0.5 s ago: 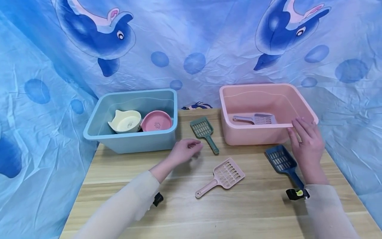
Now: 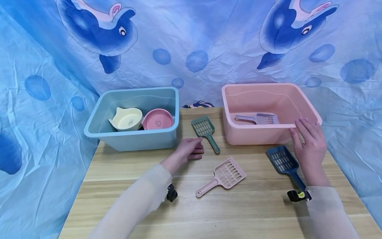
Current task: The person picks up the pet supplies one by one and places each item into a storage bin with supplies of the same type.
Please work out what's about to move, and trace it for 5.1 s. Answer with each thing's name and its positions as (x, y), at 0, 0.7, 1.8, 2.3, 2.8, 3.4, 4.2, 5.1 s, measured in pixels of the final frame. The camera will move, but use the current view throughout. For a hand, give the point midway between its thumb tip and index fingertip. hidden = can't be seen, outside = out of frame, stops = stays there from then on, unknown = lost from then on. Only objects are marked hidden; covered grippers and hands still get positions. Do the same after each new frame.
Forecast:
green litter scoop: (205, 131) (205, 131) (203, 125) (202, 111) (227, 87) (260, 90) (256, 104) (248, 123)
left hand: (199, 141) (209, 140) (204, 140) (198, 130) (207, 104) (236, 95) (244, 108) (250, 101)

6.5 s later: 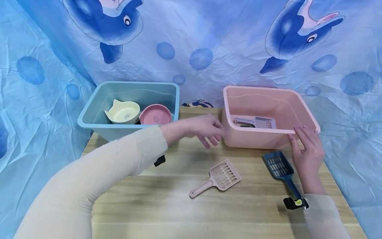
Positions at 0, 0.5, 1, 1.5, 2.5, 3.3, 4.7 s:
pink litter scoop: (220, 177) (220, 177) (220, 177) (220, 177) (220, 176) (226, 143) (252, 108)
left hand: (224, 137) (208, 160) (203, 174) (205, 180) (204, 187) (204, 152) (242, 108)

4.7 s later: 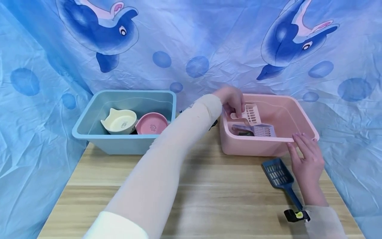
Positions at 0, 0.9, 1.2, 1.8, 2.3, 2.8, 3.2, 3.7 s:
pink litter scoop: (249, 115) (249, 133) stops
left hand: (239, 115) (246, 109) (247, 101) (235, 107) (225, 128) (232, 139) (237, 139) (239, 137)
right hand: (290, 139) (290, 140) (290, 140) (290, 139) (290, 139) (291, 139) (290, 139) (291, 149)

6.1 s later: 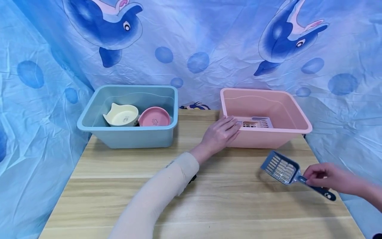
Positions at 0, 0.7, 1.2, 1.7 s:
dark blue litter scoop: (288, 171) (275, 102) (251, 110) (245, 117)
right hand: (306, 183) (295, 104) (264, 106) unknown

